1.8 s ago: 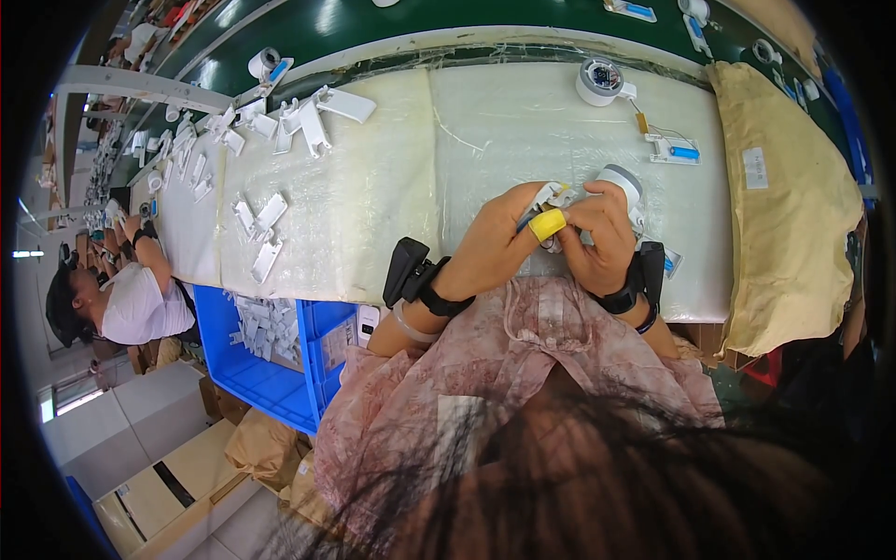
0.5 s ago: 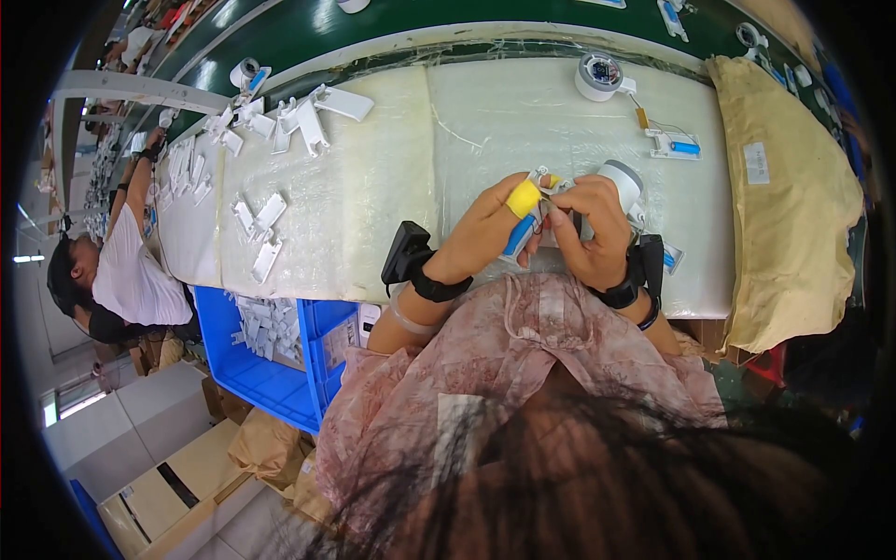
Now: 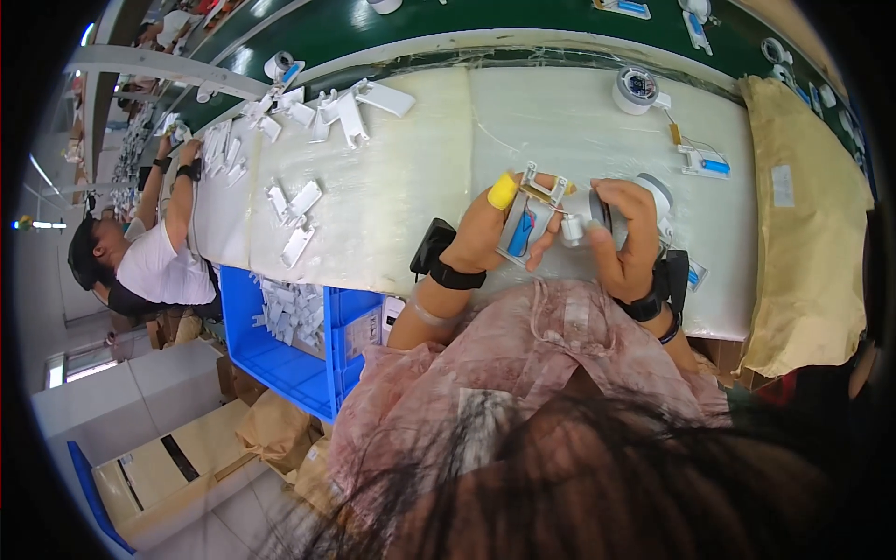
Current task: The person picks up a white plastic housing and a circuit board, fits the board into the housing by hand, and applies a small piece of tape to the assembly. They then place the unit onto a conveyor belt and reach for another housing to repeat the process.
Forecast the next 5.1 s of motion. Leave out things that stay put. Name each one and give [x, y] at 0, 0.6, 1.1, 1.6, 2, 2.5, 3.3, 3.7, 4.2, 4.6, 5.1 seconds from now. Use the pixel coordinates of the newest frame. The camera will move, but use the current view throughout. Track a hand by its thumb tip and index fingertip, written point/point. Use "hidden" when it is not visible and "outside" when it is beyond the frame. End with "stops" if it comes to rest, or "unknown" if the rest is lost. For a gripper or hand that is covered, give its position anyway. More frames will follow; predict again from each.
white housing with round head and blue battery: [535, 218] [529, 204] [447, 169] [444, 157] [440, 55] outside [342, 11] stops
white housing with round head and blue battery: hidden [376, 1] [376, 1] [376, 1] [376, 1] [376, 1] [493, 64] [521, 168] [520, 162] [492, 199] [501, 203]
left hand: [496, 165]/[560, 185] [504, 162]/[539, 168] [483, 152]/[485, 122] [491, 146]/[491, 111] [443, 31]/[454, 35] outside [476, 117]/[484, 108] [484, 191]/[502, 169] [501, 201]/[487, 137] [506, 206]/[512, 171] [497, 210]/[517, 185]
right hand: [594, 223]/[600, 195] [601, 220]/[601, 190] [606, 218]/[597, 199] [592, 210]/[580, 201] [587, 208]/[578, 202] [593, 209]/[585, 204] [580, 208]/[579, 197] [550, 183]/[527, 149] [544, 168]/[549, 169] [522, 204]/[515, 205] [527, 261]/[531, 247]

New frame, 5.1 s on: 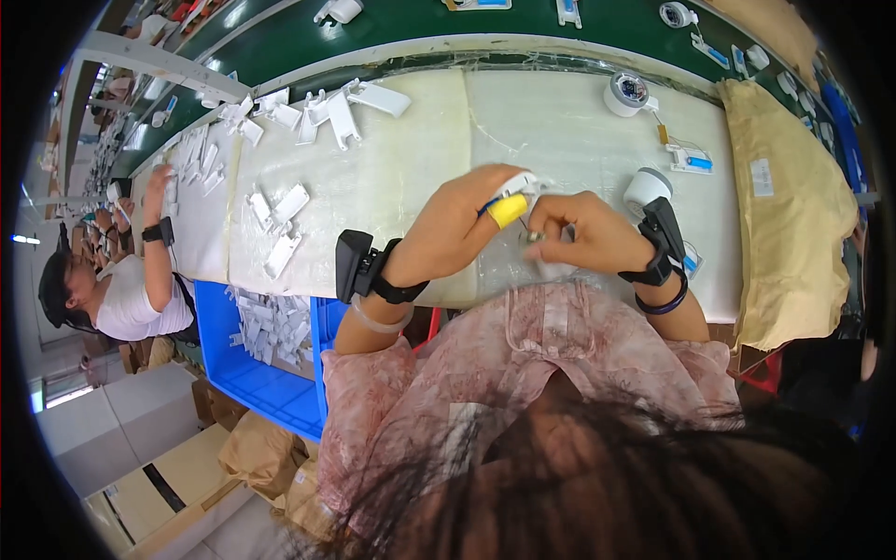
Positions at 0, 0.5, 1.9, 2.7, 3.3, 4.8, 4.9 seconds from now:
white housing with round head and blue battery: [518, 199] [517, 189] [539, 199] [547, 192] [541, 197] outside outside
white housing with round head and blue battery: [479, 4] [479, 4] [479, 4] [479, 4] [479, 4] [479, 4] [297, 4]
left hand: [510, 206]/[528, 182] [519, 200]/[533, 175] [540, 220]/[553, 191] [550, 215]/[553, 191] [545, 212]/[549, 197] [380, 16]/[379, 16] [371, 18]/[371, 16]
right hand: [536, 258]/[538, 244] [560, 198]/[557, 186] [566, 209]/[568, 200] [566, 211]/[568, 201] [565, 213]/[565, 203] [490, 65]/[489, 61] [482, 88]/[480, 81]

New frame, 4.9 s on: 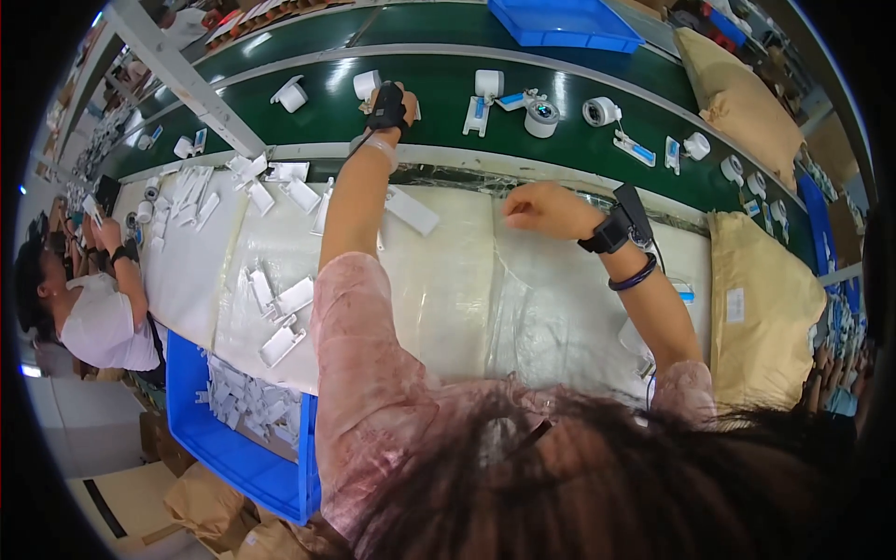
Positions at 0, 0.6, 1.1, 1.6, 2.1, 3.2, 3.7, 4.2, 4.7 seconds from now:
white housing with round head and blue battery: [371, 91] [489, 166] [504, 277] [519, 292] [528, 321] [545, 326] [543, 324] [543, 317] [518, 312]
left hand: [405, 105]/[404, 103] [472, 154]/[472, 143] [492, 278]/[503, 255] [506, 284]/[518, 262] [508, 297]/[524, 274] [523, 316]/[540, 280] [537, 320]/[547, 290] [537, 306]/[546, 284] [491, 266]/[508, 259]
right hand: [511, 219]/[509, 210] [503, 204]/[510, 175] [516, 283]/[515, 275] [530, 301]/[541, 296] [553, 300]/[553, 293] [551, 308]/[556, 304] [554, 307]/[558, 301] [553, 308]/[557, 304] [544, 306]/[545, 300]

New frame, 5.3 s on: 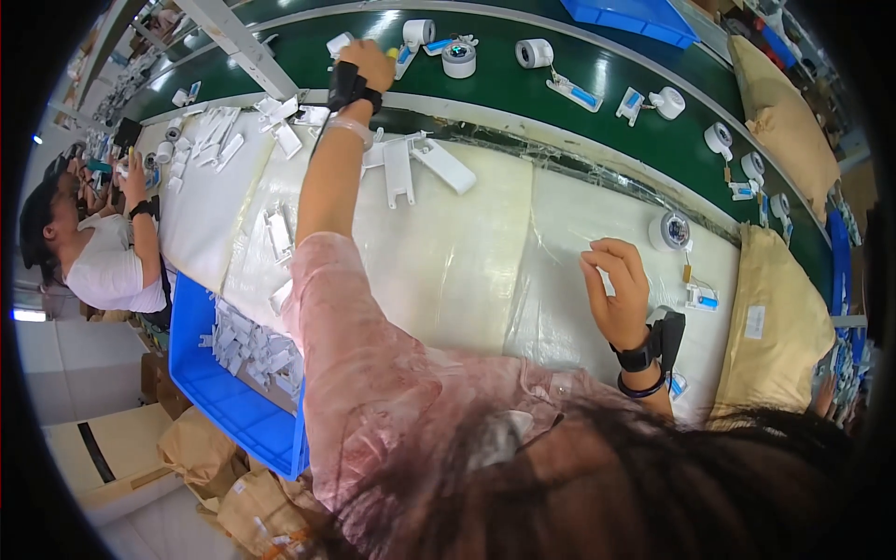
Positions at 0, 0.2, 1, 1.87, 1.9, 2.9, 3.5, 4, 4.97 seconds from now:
white housing with round head and blue battery: [412, 43] [408, 35] [544, 225] [577, 278] [574, 273] [588, 290] [589, 295] [586, 293] [581, 297]
left hand: [392, 54]/[369, 46] [398, 52]/[384, 44] [526, 138]/[555, 197] [553, 279]/[560, 238] [552, 274]/[558, 239] [552, 283]/[574, 253] [557, 285]/[571, 266] [554, 284]/[569, 271] [562, 287]/[569, 269]
right hand: [588, 266]/[590, 256] [588, 265]/[589, 255] [582, 247]/[592, 215] [571, 316]/[577, 313] [569, 309]/[577, 308] [587, 283]/[592, 281] [588, 282]/[592, 279] stops

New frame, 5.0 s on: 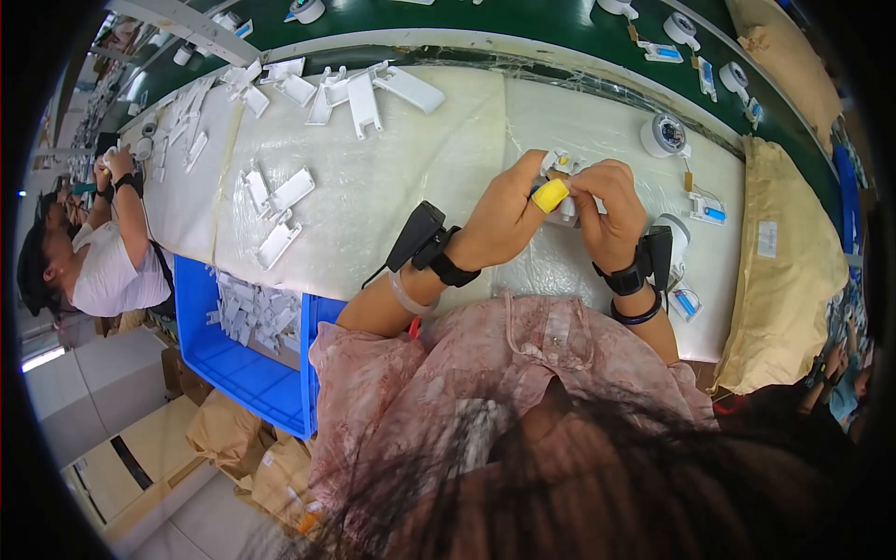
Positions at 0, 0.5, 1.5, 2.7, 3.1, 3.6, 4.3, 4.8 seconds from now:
white housing with round head and blue battery: [556, 181] [545, 177] outside stops
white housing with round head and blue battery: hidden hidden outside [538, 130] [529, 139] [561, 135] stops
left hand: [550, 193]/[556, 174] [535, 178]/[546, 171] outside [502, 150]/[511, 122] [529, 146]/[533, 129] [531, 168]/[556, 139] [532, 171]/[554, 152] [541, 172]/[550, 154]
right hand: [572, 188]/[573, 181] [563, 187]/[566, 182] [549, 162]/[542, 145] [544, 198]/[538, 186] [572, 159]/[575, 154] [568, 169]/[570, 161] stops

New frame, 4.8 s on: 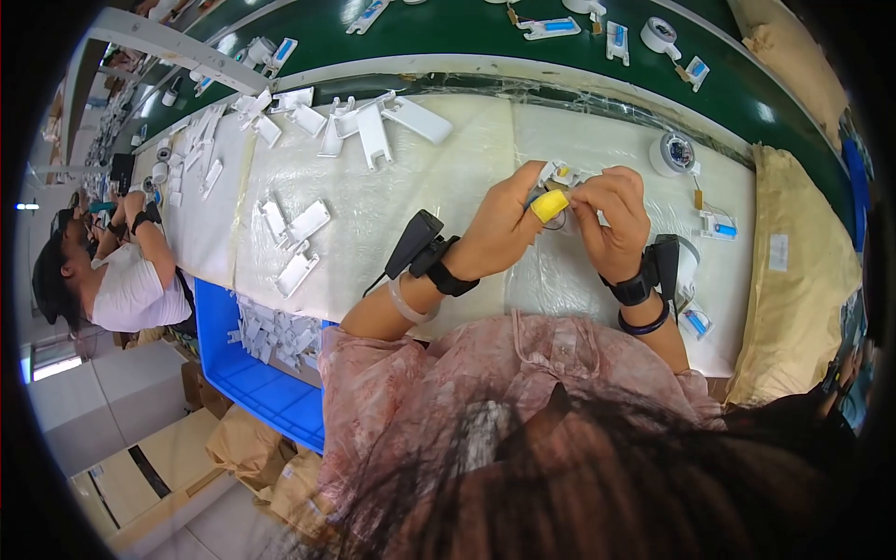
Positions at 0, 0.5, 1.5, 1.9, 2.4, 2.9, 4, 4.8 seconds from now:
white housing with round head and blue battery: [554, 188] [551, 184] [265, 57] stops
white housing with round head and blue battery: [370, 14] [370, 14] [363, 0] [432, 38] [510, 205] [546, 223] [504, 194] [507, 196]
left hand: [548, 202]/[558, 183] [543, 188]/[554, 185] [360, 17]/[355, 10] [443, 44]/[440, 38] [543, 167]/[551, 158] [534, 207]/[554, 169] [516, 181]/[535, 176] [514, 212]/[544, 177]
right hand: [574, 200]/[574, 193] [567, 200]/[567, 194] [575, 189]/[571, 178] [572, 191]/[566, 175] [547, 203]/[549, 162] [556, 199]/[557, 204] [562, 202]/[565, 197] [549, 213]/[549, 206]

